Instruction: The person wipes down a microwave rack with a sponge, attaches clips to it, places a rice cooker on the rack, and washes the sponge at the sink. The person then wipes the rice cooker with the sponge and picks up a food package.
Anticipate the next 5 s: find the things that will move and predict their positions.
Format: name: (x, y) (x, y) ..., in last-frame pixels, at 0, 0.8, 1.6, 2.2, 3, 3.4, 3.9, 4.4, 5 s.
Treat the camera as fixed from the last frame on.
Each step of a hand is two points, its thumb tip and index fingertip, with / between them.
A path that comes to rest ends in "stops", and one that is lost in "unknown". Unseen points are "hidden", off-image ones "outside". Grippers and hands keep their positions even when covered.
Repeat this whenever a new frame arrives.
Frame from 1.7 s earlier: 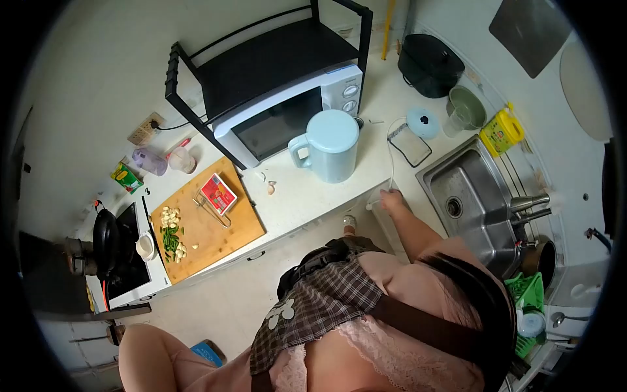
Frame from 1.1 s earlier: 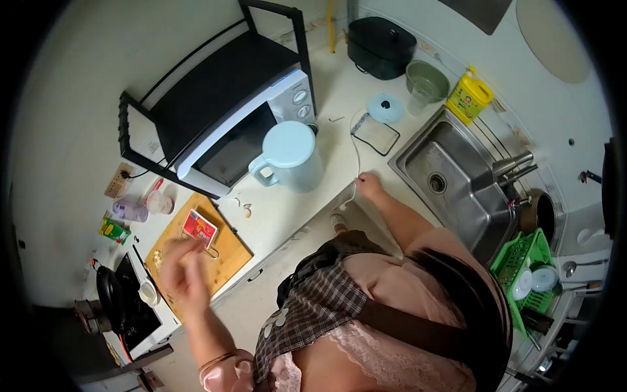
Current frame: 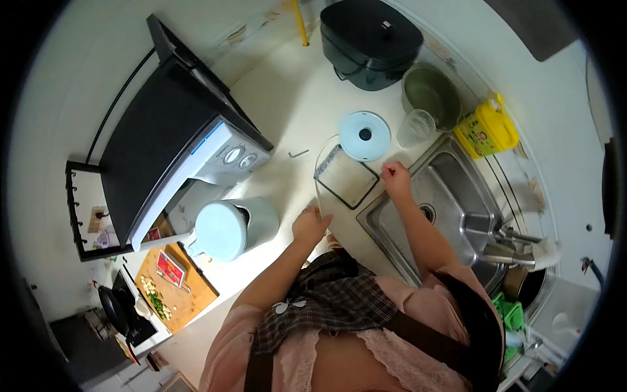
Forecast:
light blue round kettle base with white cord: (364, 135) (368, 143) (40, 188) (77, 147) (117, 146) (91, 162) (147, 125) (187, 93) (208, 81)
left hand: (329, 215)/(318, 211) (315, 307)/(323, 299) (139, 367)/(144, 365) (57, 298)/(55, 288) (38, 257)/(37, 246) (72, 250)/(69, 243) (67, 238)/(48, 223) (78, 247)/(74, 233) (90, 199)/(87, 193)
right hand: (382, 168)/(385, 169) (390, 150)/(379, 153) (96, 141)/(102, 135) (97, 140)/(105, 129) (145, 139)/(165, 156) (93, 198)/(104, 191) (94, 183)/(97, 183) (107, 169)/(111, 169) (104, 154)/(107, 153)

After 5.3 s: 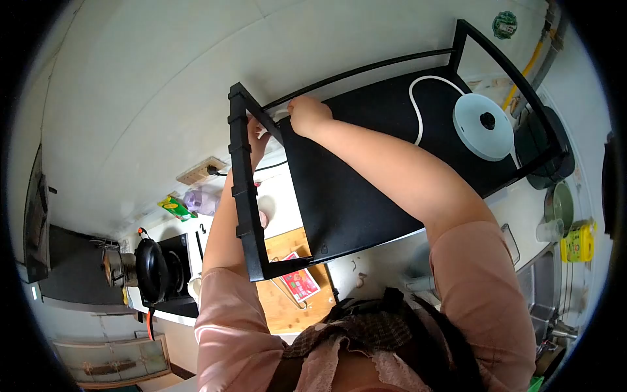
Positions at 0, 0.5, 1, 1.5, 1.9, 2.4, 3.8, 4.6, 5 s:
light blue round kettle base with white cord: (483, 126) (465, 137) (399, 147) (356, 164) (340, 164) (318, 151) (308, 154) (301, 155) (308, 152)
left hand: (270, 132)/(265, 118) (201, 184)/(201, 185) (171, 216)/(180, 214) (180, 238)/(187, 235) (174, 240)/(183, 235) (194, 208)/(188, 210) (204, 182)/(206, 180) (209, 175)/(213, 181) (290, 173)/(279, 152)
right hand: (294, 114)/(295, 113) (443, 106)/(454, 87) (416, 150)/(424, 119) (377, 152)/(387, 130) (345, 199)/(368, 136) (321, 187)/(338, 136) (342, 182)/(324, 139) (321, 186)/(331, 134) (316, 189)/(330, 122)

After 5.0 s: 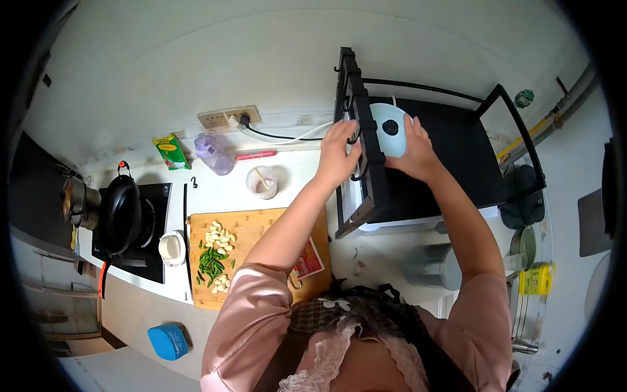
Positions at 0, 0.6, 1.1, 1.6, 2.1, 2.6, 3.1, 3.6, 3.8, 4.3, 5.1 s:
light blue round kettle base with white cord: (386, 130) (398, 127) (390, 122) (394, 126) (394, 126) (394, 126) (394, 126) (387, 126) (384, 125) (375, 126) (352, 118)
left hand: (361, 142)/(356, 121) (349, 139)/(344, 125) (355, 121)/(351, 112) (344, 120)/(343, 116) (370, 223)/(360, 190) (381, 215)/(361, 184) (377, 216)/(358, 188) (380, 219)/(359, 188) (379, 219)/(358, 189) (352, 144)/(341, 135) (321, 123)/(328, 120)
right hand: (381, 162)/(407, 115) (394, 156)/(422, 117) (382, 152)/(411, 114) (480, 155)/(493, 151) (531, 182)/(533, 180) (525, 180)/(524, 179) (432, 175)/(439, 148) (382, 146)/(402, 124) (386, 149)/(396, 120) (390, 104)/(392, 97) (396, 90)/(383, 94)

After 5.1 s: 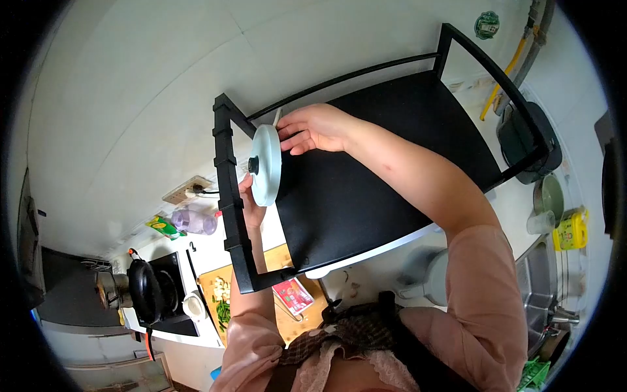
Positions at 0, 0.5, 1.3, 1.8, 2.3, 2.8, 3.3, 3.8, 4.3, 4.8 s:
light blue round kettle base with white cord: (265, 165) (269, 167) (310, 156) (313, 145) (303, 140) stops
light blue electric kettle: (431, 277) (431, 277) (431, 277) (431, 277) (431, 277) (431, 277) (440, 275) (458, 282) (509, 277) (536, 323)
gray and white sponge cloth: (493, 253) (493, 253) (493, 253) (493, 253) (493, 253) (493, 253) (497, 248) (506, 271) (511, 303) (502, 278)
left hand: (247, 177)/(253, 170) (246, 181)/(247, 165) (287, 186)/(271, 167) (298, 181)/(273, 151) (253, 225)/(258, 217) (371, 297)/(373, 278) (414, 292)/(412, 284) (438, 299)/(437, 298) (497, 307)/(493, 307) (534, 354)/(528, 349)
right hand: (286, 118)/(278, 127) (280, 144)/(283, 135) (305, 122)/(307, 118) (311, 112)/(317, 109) (467, 232)/(468, 214) (460, 302)/(457, 298) (487, 263)/(496, 249) (505, 274)/(504, 269) (507, 311)/(511, 307) (498, 292)/(501, 279)

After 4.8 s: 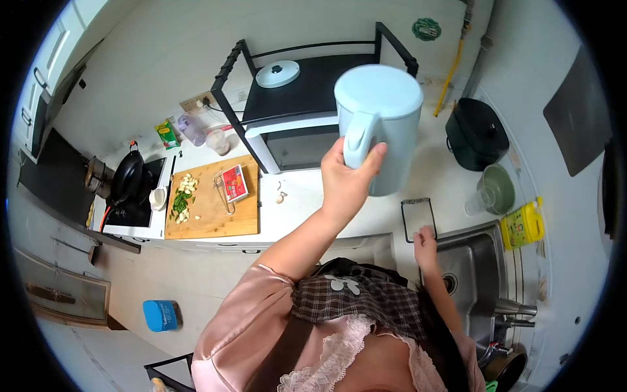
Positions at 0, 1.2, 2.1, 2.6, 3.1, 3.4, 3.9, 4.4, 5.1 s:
light blue electric kettle: (378, 125) (263, 39) (264, 50) stops
gray and white sponge cloth: (418, 219) (395, 199) (395, 199) (395, 199) (395, 199) (412, 210) (312, 135) (346, 67) (360, 58)
left hand: (382, 146)/(374, 145) (283, 27)/(273, 32) (279, 30)/(269, 38) (278, 123)/(272, 110) (245, 176)/(245, 172) (264, 168)/(265, 164) (289, 167)/(292, 153) (221, 108)/(210, 100) (249, 115)/(242, 114)
right hand: (415, 236)/(421, 228) (376, 199)/(373, 196) (369, 196)/(367, 196) (289, 94)/(295, 82) (374, 179)/(382, 170) (407, 227)/(422, 218) (324, 156)/(329, 147) (354, 83)/(355, 73) (361, 70)/(372, 61)

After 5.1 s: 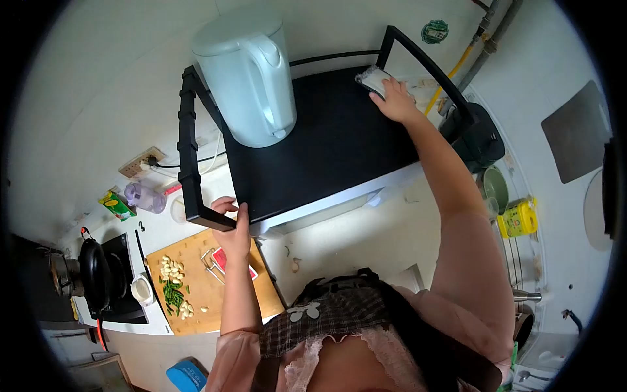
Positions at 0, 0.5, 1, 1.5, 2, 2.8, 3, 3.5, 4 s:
gray and white sponge cloth: (382, 84) (320, 103) (258, 202) (261, 184) (243, 166) (320, 154) (324, 153) (261, 177) (279, 157)
left hand: (244, 205)/(234, 207) (262, 221)/(230, 187) (238, 226)/(217, 187) (248, 214)/(225, 187) stops
right hand: (374, 95)/(383, 79) (321, 122)/(309, 107) (283, 212)/(265, 200) (300, 178)/(305, 168) (254, 172)/(247, 164) (325, 170)/(329, 146) (333, 164)/(330, 140) (286, 178)/(260, 170) (304, 165)/(292, 147)

